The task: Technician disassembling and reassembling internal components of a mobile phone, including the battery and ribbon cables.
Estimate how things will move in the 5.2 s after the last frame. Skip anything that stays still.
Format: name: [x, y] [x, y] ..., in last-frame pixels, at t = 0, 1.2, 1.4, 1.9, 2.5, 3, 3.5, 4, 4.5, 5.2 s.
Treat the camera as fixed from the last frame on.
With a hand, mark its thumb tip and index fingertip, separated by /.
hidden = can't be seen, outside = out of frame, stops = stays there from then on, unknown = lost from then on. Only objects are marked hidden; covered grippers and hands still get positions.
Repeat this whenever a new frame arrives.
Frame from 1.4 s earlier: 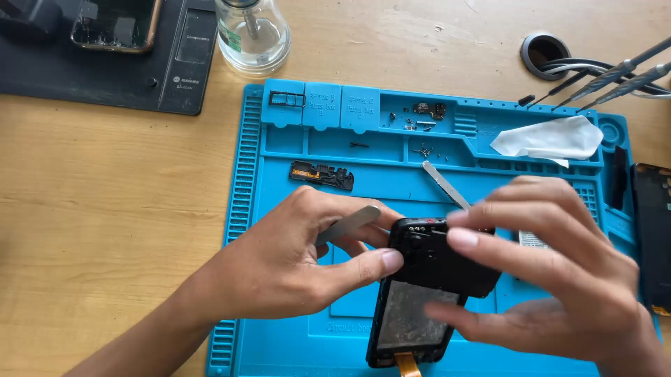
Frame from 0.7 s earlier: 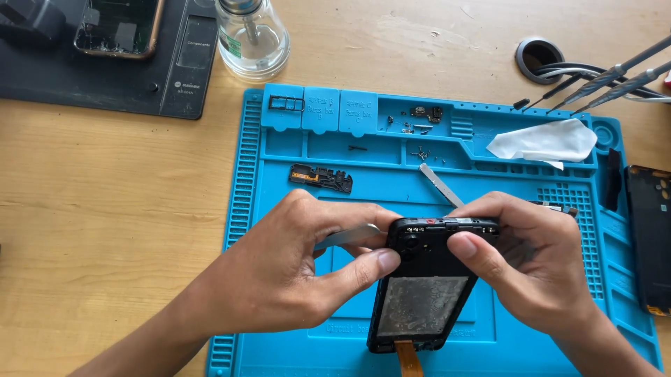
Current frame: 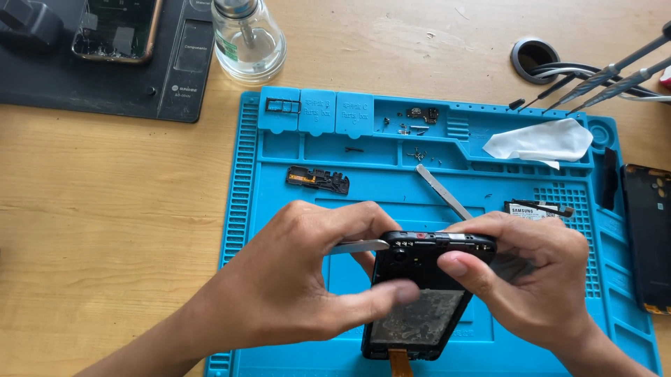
opened black smartphone with orange ribbon cable: [423, 293] [387, 290] [392, 273] [396, 297] [392, 286] [391, 292] [392, 292] [396, 297] [397, 291] [401, 274]
metal tweezers: [348, 247] [324, 226] [330, 250] [375, 316] [373, 302] [368, 316] [375, 314] [382, 320] [393, 312] [310, 219]
black motherboard cover: [430, 264] [429, 245] hidden hidden hidden hidden hidden hidden hidden [434, 227]
left hand: [410, 293]/[399, 259] [401, 266]/[405, 243] [402, 277]/[423, 254] [413, 312]/[427, 287] [407, 297]/[424, 274] [412, 301]/[421, 281] [412, 301]/[422, 283] [411, 306]/[419, 287] [403, 305]/[413, 287] [390, 237]/[387, 232]
right hand: [443, 253]/[448, 238] [447, 250]/[438, 245] [439, 270]/[424, 250] [443, 301]/[431, 272] [438, 282]/[430, 263] [457, 288]/[425, 267] [455, 284]/[438, 271] [445, 301]/[429, 274] [441, 289]/[430, 269] [452, 246]/[447, 239]

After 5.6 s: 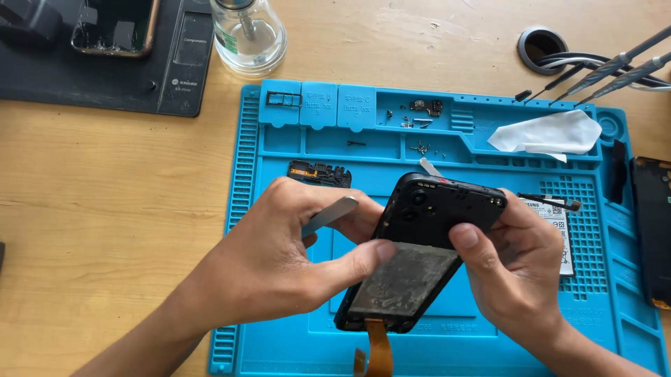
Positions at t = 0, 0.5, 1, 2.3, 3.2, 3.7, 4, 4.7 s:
opened black smartphone with orange ribbon cable: [419, 254] [393, 304] [402, 293] [399, 286] [421, 305] [433, 325] [437, 335] [416, 273]
metal tweezers: [323, 219] [335, 220] [332, 220] [337, 220] [361, 272] [387, 315] [399, 330] [341, 216]
black motherboard cover: [440, 213] [386, 261] [383, 253] [405, 241] [437, 273] [449, 313] [434, 270] [408, 197]
left hand: [394, 252]/[395, 239] [407, 256]/[410, 237] [401, 244]/[401, 233] [419, 269]/[393, 259] [436, 297]/[406, 291] [433, 327]/[433, 303] [448, 338]/[418, 326] [397, 228]/[398, 149]
right hand: [459, 226]/[450, 202] [405, 276]/[415, 254] [428, 255]/[426, 257] [428, 267]/[406, 253] [457, 275]/[447, 268] [472, 318]/[450, 304] [469, 326]/[450, 319] [444, 225]/[402, 205]

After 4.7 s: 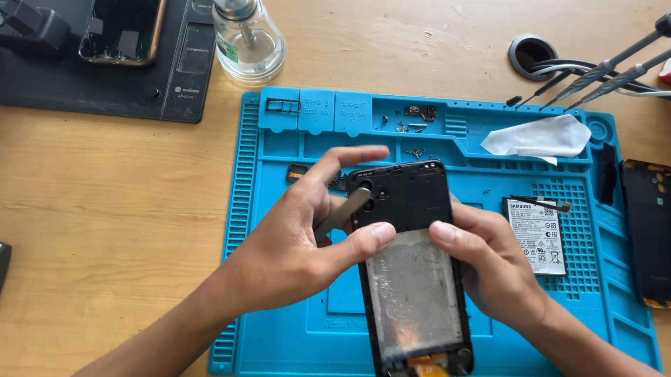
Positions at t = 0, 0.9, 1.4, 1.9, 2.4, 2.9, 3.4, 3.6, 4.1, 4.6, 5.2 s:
opened black smartphone with orange ribbon cable: [411, 272] [420, 279] [416, 274] [415, 273] [419, 276] [418, 302] [414, 322] [408, 308] [385, 292] [377, 297] [377, 297]
metal tweezers: [338, 217] [334, 204] [338, 222] [340, 231] [339, 234] [252, 149] [333, 168] [355, 201] [335, 180] [346, 235] [469, 179]
black motherboard cover: [403, 199] [395, 208] [403, 205] [411, 211] [413, 214] [375, 253] [361, 301] [357, 289] [331, 290] [321, 300] [321, 300]
left hand: [391, 228]/[392, 153] [374, 221]/[400, 177] [380, 229]/[403, 180] [389, 240]/[396, 215] [392, 246]/[393, 220] [275, 146]/[301, 145] [337, 172]/[362, 189] [366, 206]/[389, 214] [353, 186]/[370, 193] [366, 212]/[371, 200] [383, 250]/[374, 197]
right hand: [438, 226]/[398, 208] [435, 218]/[396, 233] [431, 232]/[398, 238] [445, 220]/[413, 233] [445, 226]/[432, 256] [404, 241]/[420, 281] [381, 286]/[441, 291] [380, 286]/[431, 276] [398, 300]/[390, 257] [423, 239]/[416, 224] [456, 202]/[451, 180]

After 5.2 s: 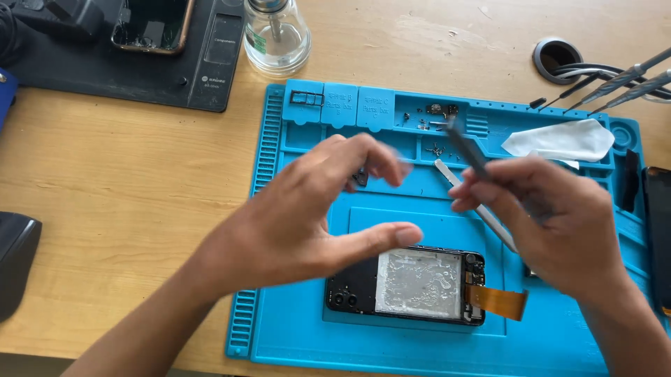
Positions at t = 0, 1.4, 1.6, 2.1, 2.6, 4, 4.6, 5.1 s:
opened black smartphone with orange ribbon cable: [407, 283] [407, 266] [399, 270] [389, 294] [393, 298] [391, 290] [390, 289] [423, 298]
metal tweezers: [493, 176] [473, 151] [482, 148] [409, 201] [396, 204] stops
white tissue: [561, 141] [561, 141] [561, 141] [561, 141] [561, 141] [656, 135] hidden hidden
black motherboard cover: [352, 285] [355, 245] [348, 248] [340, 296] [343, 296] [340, 280] [341, 280] [372, 262]
left hand: [411, 239]/[402, 188] [336, 288]/[391, 225] [334, 294]/[372, 225] [345, 338]/[361, 248] [345, 337]/[352, 260] [339, 327]/[339, 254] [339, 323]/[339, 252] [364, 313]/[423, 246]
right hand: [478, 199]/[474, 177] [485, 170]/[481, 151] [494, 166]/[490, 147] [432, 218]/[418, 201] [416, 226]/[410, 199] [619, 110]/[649, 113] [573, 150]/[574, 136] [571, 151]/[581, 145]

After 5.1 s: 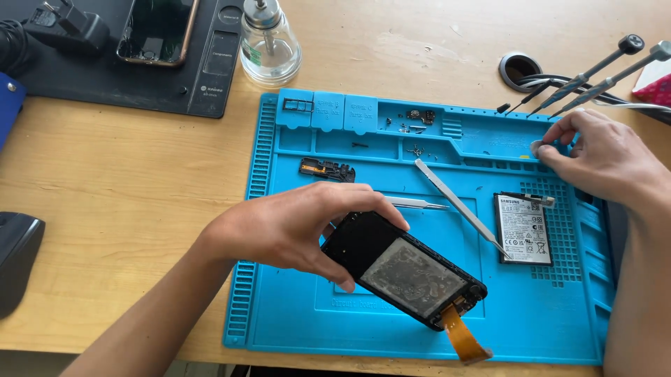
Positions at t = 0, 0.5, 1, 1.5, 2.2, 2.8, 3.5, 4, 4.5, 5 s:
opened black smartphone with orange ribbon cable: [405, 272] [393, 222] [385, 212] [386, 215] [383, 215] [386, 219] [386, 229] [377, 222] [378, 226] [386, 237]
grey pry pick: [538, 148] [495, 151] [444, 198] [442, 198] [438, 189] [439, 192] [442, 187] [413, 236] stops
black motherboard cover: [360, 243] [378, 177] [385, 172] [389, 173] [387, 164] [391, 169] [397, 177] [387, 165] [389, 168] [482, 121]
left hand: [353, 291]/[404, 228] [395, 198]/[390, 182] [402, 213]/[398, 167] [402, 211]/[406, 163] [401, 206]/[376, 116] [404, 211]/[392, 153] [404, 218]/[396, 159] [398, 198]/[382, 149] [399, 200]/[384, 154] [396, 191]/[400, 166]
right hand: [536, 151]/[545, 146] [499, 152]/[500, 136] [440, 205]/[465, 204] [438, 202]/[457, 210] [444, 189]/[451, 200] [445, 190]/[453, 201] [442, 192]/[441, 202] [410, 243]/[427, 247] [435, 212]/[464, 191] [510, 134]/[532, 125]

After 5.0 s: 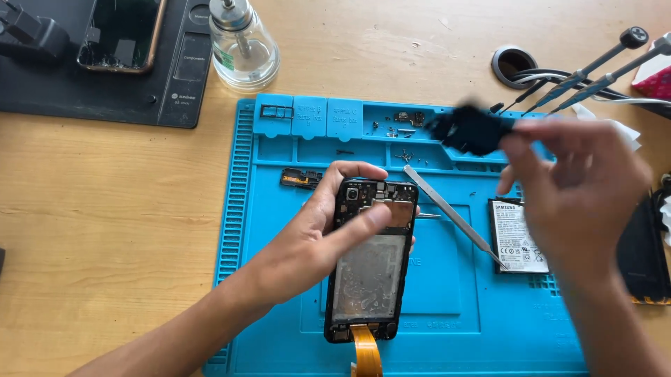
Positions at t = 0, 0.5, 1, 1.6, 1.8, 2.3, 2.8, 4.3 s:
opened black smartphone with orange ribbon cable: [371, 260] [365, 255] [361, 246] [345, 217] [359, 235] [366, 243] [357, 232] [327, 192]
black motherboard cover: [472, 130] [467, 152] [460, 154] stops
left hand: [380, 211]/[385, 180] [336, 166]/[374, 175] [291, 150]/[363, 161] [253, 131]/[325, 132] [286, 149]/[353, 148] [356, 198]/[369, 163] [344, 223]/[355, 152] [305, 148]/[288, 108]
right hand: [504, 141]/[527, 130] [486, 142]/[485, 135] [461, 191]/[463, 181] [386, 316]/[373, 289] [393, 280]/[385, 266] [393, 257]/[402, 223] [409, 331]/[401, 317] [540, 205]/[583, 222]

